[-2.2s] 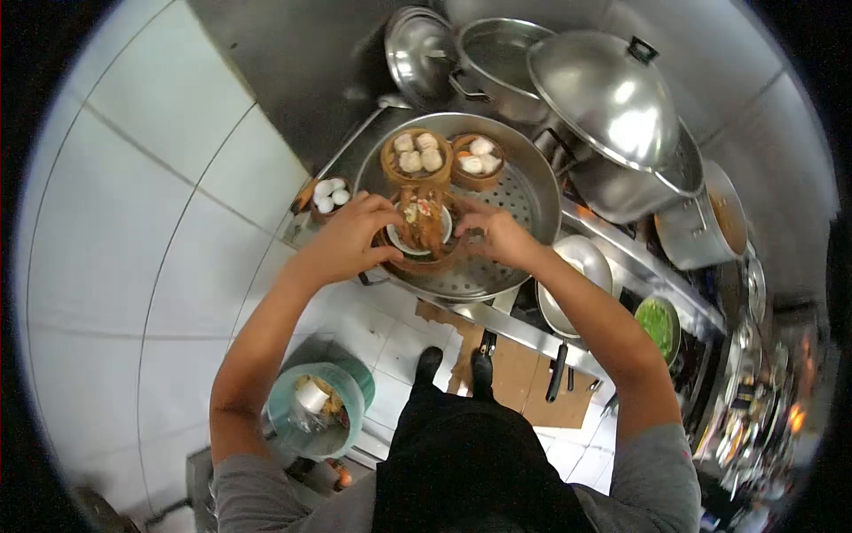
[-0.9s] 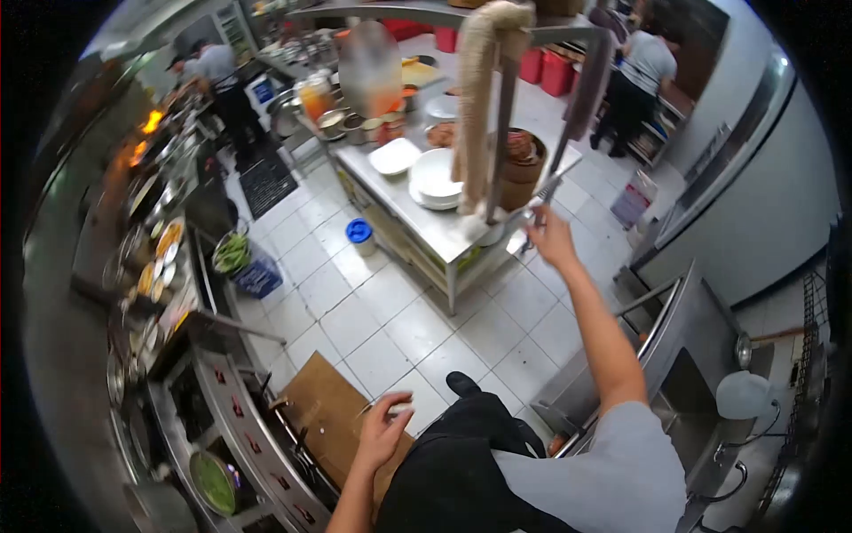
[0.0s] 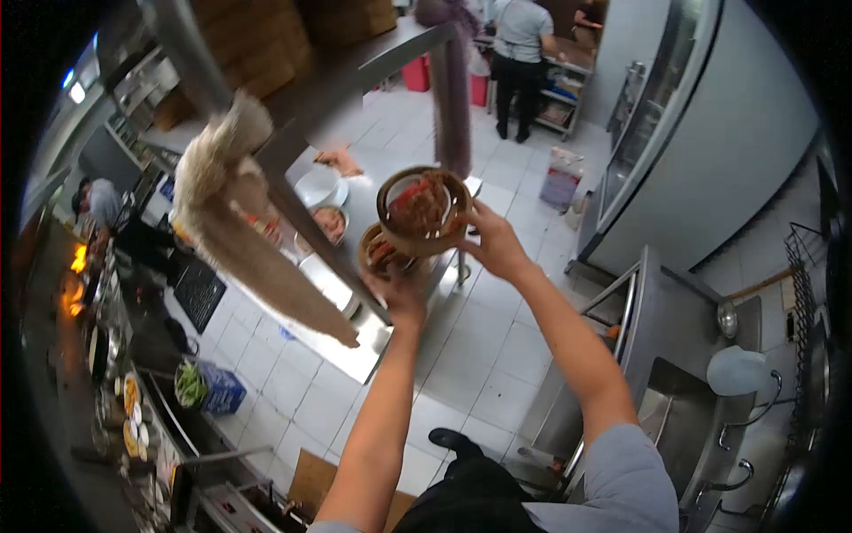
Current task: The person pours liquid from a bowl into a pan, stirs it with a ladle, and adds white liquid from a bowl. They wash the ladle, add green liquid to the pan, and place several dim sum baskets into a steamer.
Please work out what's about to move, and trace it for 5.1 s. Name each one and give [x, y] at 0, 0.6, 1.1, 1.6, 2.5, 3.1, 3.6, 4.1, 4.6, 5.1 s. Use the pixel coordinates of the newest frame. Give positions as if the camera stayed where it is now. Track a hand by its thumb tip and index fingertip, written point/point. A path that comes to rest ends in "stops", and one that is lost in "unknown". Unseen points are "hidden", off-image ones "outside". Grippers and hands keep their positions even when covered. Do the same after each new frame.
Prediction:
bamboo basket of chicken feet with chili: [423, 211] [510, 260] [529, 270] [504, 377] hidden hidden outside stops
bamboo basket of chicken feet with chili: [391, 253] [395, 252] [399, 233] [387, 404] hidden hidden hidden hidden hidden hidden
left hand: [413, 273]/[382, 259] [413, 278]/[393, 265] [418, 265]/[398, 249] [409, 439]/[386, 429] outside unknown
right hand: [458, 243]/[456, 218] [534, 302]/[540, 280] [557, 315]/[561, 295] [561, 422]/[562, 385] unknown

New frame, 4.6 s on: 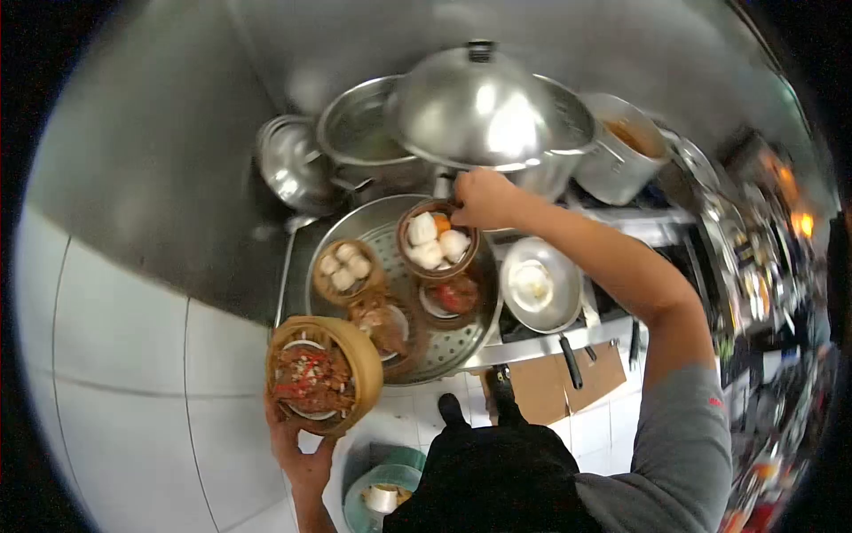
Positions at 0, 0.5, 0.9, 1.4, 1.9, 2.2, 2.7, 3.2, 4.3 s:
bamboo basket of chicken feet with chili: [322, 374] [592, 353] [726, 443] [728, 480] [731, 483] [732, 476] [736, 454] [729, 401] [253, 397]
small dark basket of white dumplings: [437, 240] [683, 427] outside outside outside outside outside hidden hidden
bamboo basket of chicken feet with chili: outside outside outside outside outside outside outside outside [414, 234]
left hand: [341, 428]/[315, 424] [563, 403]/[559, 381] [711, 457]/[725, 443] [721, 486]/[730, 479] [721, 493]/[737, 479] [722, 484]/[738, 470] [722, 468]/[741, 451] [704, 426]/[716, 413] [282, 457]/[252, 456]
right hand: [457, 218]/[469, 204] [692, 443]/[693, 446] outside outside outside outside outside outside [454, 260]/[450, 243]

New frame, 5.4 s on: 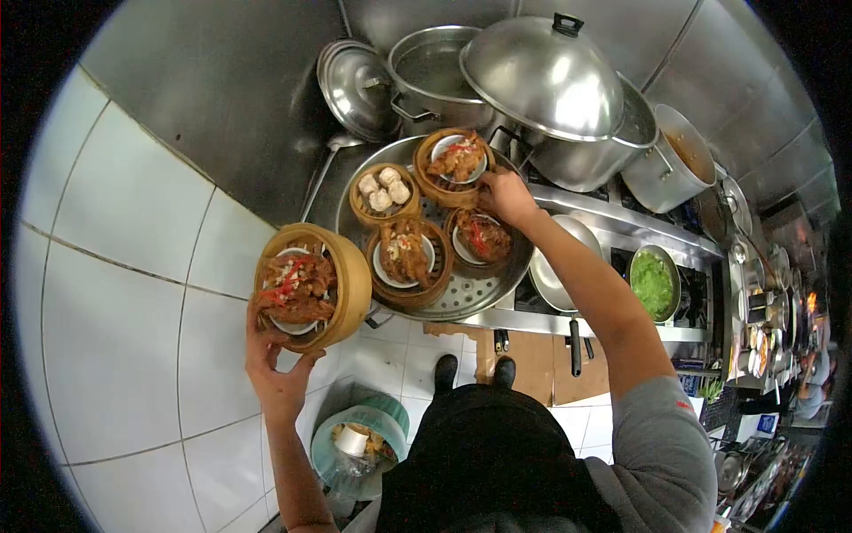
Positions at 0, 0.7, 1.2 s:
bamboo basket of chicken feet with chili: [310, 286] [465, 192] [495, 228]
bamboo basket of chicken feet with chili: [454, 167] [595, 229] [664, 314]
left hand: [315, 350]/[280, 319] [428, 236]/[413, 211] [452, 237]/[457, 216]
right hand: [482, 198]/[482, 183] [624, 283]/[628, 268] [669, 368]/[676, 354]

